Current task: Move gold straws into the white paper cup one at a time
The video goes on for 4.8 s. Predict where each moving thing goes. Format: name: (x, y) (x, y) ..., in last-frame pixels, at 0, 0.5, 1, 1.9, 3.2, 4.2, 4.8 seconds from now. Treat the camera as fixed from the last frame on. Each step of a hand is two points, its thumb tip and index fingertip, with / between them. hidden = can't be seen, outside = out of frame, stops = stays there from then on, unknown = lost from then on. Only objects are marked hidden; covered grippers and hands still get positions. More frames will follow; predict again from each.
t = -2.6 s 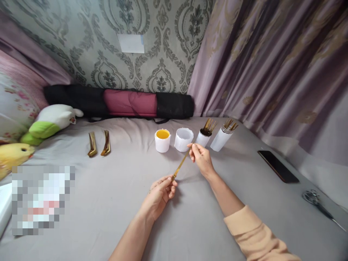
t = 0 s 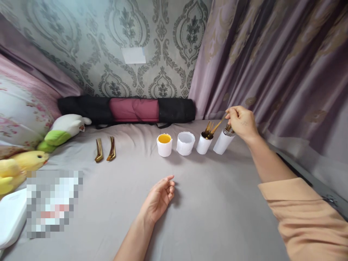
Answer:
right hand: (231, 109)/(226, 112) (223, 114)/(219, 116) (218, 119)/(214, 120) (217, 122)/(213, 123) (217, 122)/(216, 124) (224, 121)/(221, 122) (210, 148)/(207, 154)

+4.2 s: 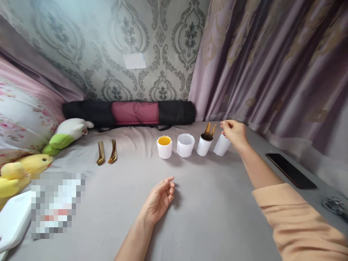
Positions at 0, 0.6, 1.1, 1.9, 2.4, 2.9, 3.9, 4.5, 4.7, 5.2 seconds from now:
left hand: (169, 181)/(172, 178) (170, 182)/(172, 180) (164, 178)/(165, 177) (134, 166)/(133, 167) (113, 160)/(112, 160) (112, 157)/(110, 157) stops
right hand: (223, 123)/(220, 123) (209, 150)/(207, 156) (179, 163)/(179, 170) (175, 164)/(174, 170) stops

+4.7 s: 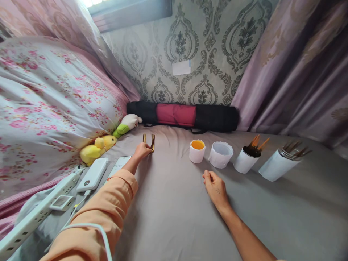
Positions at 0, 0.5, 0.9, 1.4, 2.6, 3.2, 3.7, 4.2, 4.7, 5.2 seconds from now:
gold straw: hidden hidden (151, 147) (159, 148) (177, 165) (178, 162) (184, 161) (191, 163) (199, 173) (205, 168)
left hand: (152, 151)/(151, 150) (152, 149)/(151, 149) (156, 146)/(154, 146) (161, 152)/(160, 151) (186, 173)/(188, 172) (189, 181)/(190, 176) (192, 184)/(196, 178) (191, 186)/(196, 181) (192, 189)/(198, 185) (194, 189)/(199, 185)

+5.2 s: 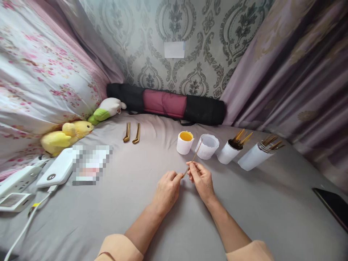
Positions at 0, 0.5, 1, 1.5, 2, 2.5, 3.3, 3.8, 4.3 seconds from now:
gold straw: (192, 159) (194, 161) (196, 160) (196, 162) (197, 164) (199, 163) (222, 139) (231, 127) (223, 130)
left hand: (179, 180)/(185, 176) (180, 180)/(185, 178) (185, 186)/(188, 177) (186, 182)/(188, 177) (187, 185)/(188, 180) (187, 184)/(188, 180) (178, 174)/(181, 173) stops
right hand: (191, 165)/(187, 164) (191, 165)/(187, 164) (193, 164)/(189, 164) (195, 165)/(191, 165) (207, 152)/(202, 153) (215, 145)/(210, 147) (243, 119)/(239, 124) (253, 109)/(246, 113) (237, 113)/(233, 117)

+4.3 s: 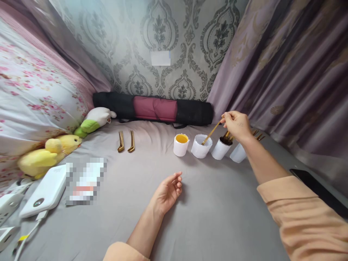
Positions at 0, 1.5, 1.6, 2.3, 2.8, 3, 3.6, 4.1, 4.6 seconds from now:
gold straw: (214, 129) (204, 137) stops
right hand: (225, 113)/(222, 117) (208, 127)/(205, 130) (208, 126)/(205, 129) (207, 127)/(204, 129) (207, 128)/(204, 130) (207, 129)/(204, 130) (211, 133)/(208, 134) (206, 146)/(202, 148) (184, 163)/(182, 169)

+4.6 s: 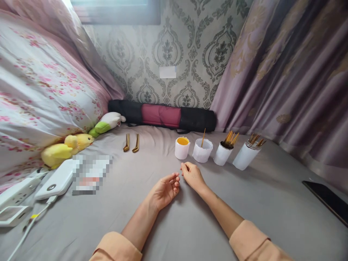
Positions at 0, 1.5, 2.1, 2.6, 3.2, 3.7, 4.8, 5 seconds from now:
left hand: (176, 175)/(178, 174) (150, 153)/(146, 152) (136, 148)/(135, 148) (131, 149)/(133, 149) (136, 148)/(136, 147) stops

